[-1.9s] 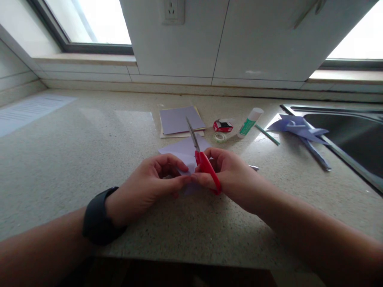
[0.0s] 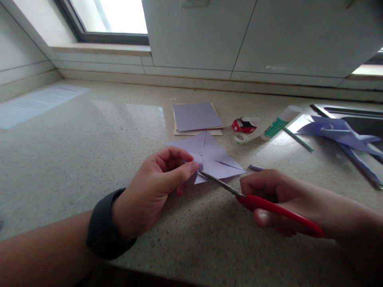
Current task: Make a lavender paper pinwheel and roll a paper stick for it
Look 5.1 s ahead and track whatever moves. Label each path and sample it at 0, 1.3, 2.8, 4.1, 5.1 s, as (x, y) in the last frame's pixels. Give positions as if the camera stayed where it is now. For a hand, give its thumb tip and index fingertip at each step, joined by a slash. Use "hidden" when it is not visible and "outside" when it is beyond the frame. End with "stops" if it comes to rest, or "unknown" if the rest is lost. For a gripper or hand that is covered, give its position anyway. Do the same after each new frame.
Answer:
red-handled scissors: (247, 200) (226, 201) (224, 200) (225, 199) (233, 190)
left hand: (202, 165)/(192, 163) (196, 153)/(181, 157) (197, 153)/(190, 146) (199, 153)/(190, 150) (193, 151)/(186, 148)
right hand: (246, 221)/(260, 216) (217, 211)/(236, 222) (232, 204)/(237, 217) (227, 206)/(239, 218) (233, 204)/(244, 211)

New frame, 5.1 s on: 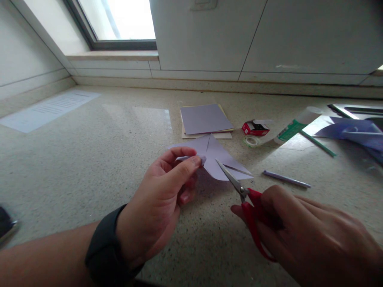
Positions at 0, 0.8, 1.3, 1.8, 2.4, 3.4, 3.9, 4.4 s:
red-handled scissors: (247, 199) (288, 161) (279, 166) (275, 168) (267, 180) (273, 186) (276, 181) (282, 208)
lavender paper square with diagonal cuts: (209, 158) (218, 157) (215, 158) (219, 158) (222, 163) (225, 167) (222, 168) (215, 169)
left hand: (205, 157)/(196, 153) (236, 181)/(218, 179) (236, 181)/(217, 178) (235, 182)/(217, 180) (236, 183)/(214, 177) (237, 187)/(220, 180) (234, 184)/(217, 178) (225, 182)/(213, 179)
right hand: (247, 215)/(260, 223) (237, 187)/(250, 181) (236, 194)/(248, 184) (235, 191)/(248, 183) (234, 199)/(250, 191) (237, 198)/(253, 193) (234, 200)/(256, 192) (292, 237)/(301, 221)

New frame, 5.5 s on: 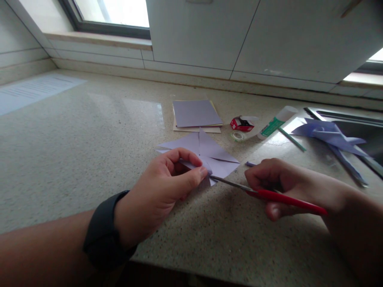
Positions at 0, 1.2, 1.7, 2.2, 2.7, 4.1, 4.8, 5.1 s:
red-handled scissors: (256, 192) (287, 182) (263, 151) (261, 151) (256, 153) (252, 139) (241, 143) (242, 140)
lavender paper square with diagonal cuts: (199, 155) (202, 156) (203, 154) (209, 157) (211, 159) (220, 187) stops
left hand: (210, 170)/(199, 167) (208, 168)/(201, 169) (211, 175)/(203, 172) (210, 178)/(206, 174) (210, 190)/(207, 173) unknown
right hand: (268, 218)/(273, 203) (305, 209)/(288, 193) (258, 167)/(268, 166) (253, 167)/(264, 165) (249, 168)/(260, 167) (244, 144)/(254, 148) (243, 144)/(251, 149) (242, 143)/(246, 145)

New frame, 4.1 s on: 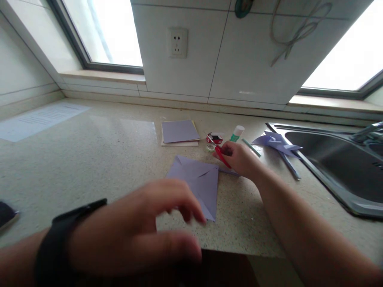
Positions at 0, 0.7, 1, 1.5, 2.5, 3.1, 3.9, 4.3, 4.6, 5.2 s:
red-handled scissors: (218, 149) (212, 153) (213, 150) (214, 153) (214, 151) (215, 151) (216, 149) (219, 145) (220, 145) (208, 155)
lavender paper square with diagonal cuts: (194, 180) (194, 180) (194, 180) (194, 180) (190, 208) (203, 209) (195, 207) (191, 181) (181, 170) (186, 164)
right hand: (212, 154)/(221, 156) (212, 153)/(219, 157) (212, 152)/(217, 154) (211, 155)/(220, 157) (211, 155)/(218, 156) (211, 154)/(220, 156) (210, 154)/(218, 155) (212, 150)/(219, 153) (213, 151)/(219, 152) (200, 163)/(207, 166)

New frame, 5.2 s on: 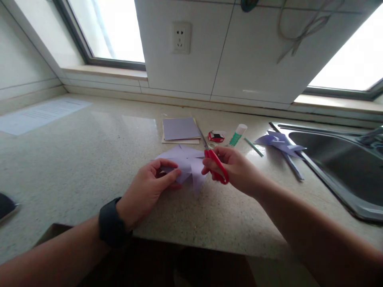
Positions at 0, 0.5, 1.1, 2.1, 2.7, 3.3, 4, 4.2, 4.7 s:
red-handled scissors: (209, 152) (199, 155) (203, 156) (202, 158) (202, 159) (203, 157) (200, 160) stops
left hand: (184, 170)/(177, 168) (186, 175)/(176, 170) (189, 179)/(184, 184) (189, 174)/(181, 168) (187, 176)/(186, 174) (187, 177)/(183, 175) (189, 178)/(184, 180) (189, 178)/(184, 180) (185, 174)/(178, 172)
right hand: (201, 161)/(208, 164) (184, 173)/(193, 170) (191, 169)/(202, 172) (188, 183)/(197, 172) (189, 185)/(195, 172) (190, 177)/(199, 174) (185, 180)/(196, 175) stops

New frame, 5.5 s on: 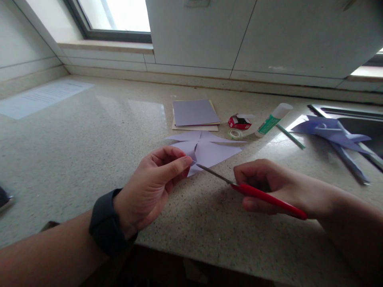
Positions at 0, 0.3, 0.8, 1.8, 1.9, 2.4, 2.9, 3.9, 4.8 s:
red-handled scissors: (239, 187) (238, 187) (236, 187) (238, 187) (238, 187) (236, 187) (226, 185) stops
left hand: (194, 160)/(184, 158) (194, 159)/(183, 156) (194, 162)/(183, 157) (193, 162)/(183, 156) (193, 163)/(183, 157) (194, 162)/(184, 157) (191, 156)/(181, 153) (189, 153)/(178, 151) (189, 154)/(179, 152)
right hand: (237, 207)/(257, 197) (236, 206)/(257, 198) (235, 208)/(256, 198) (236, 210)/(256, 198) (236, 209)/(257, 198) (233, 207)/(255, 197) (220, 206)/(241, 203) (217, 202)/(238, 204) (218, 199)/(238, 203)

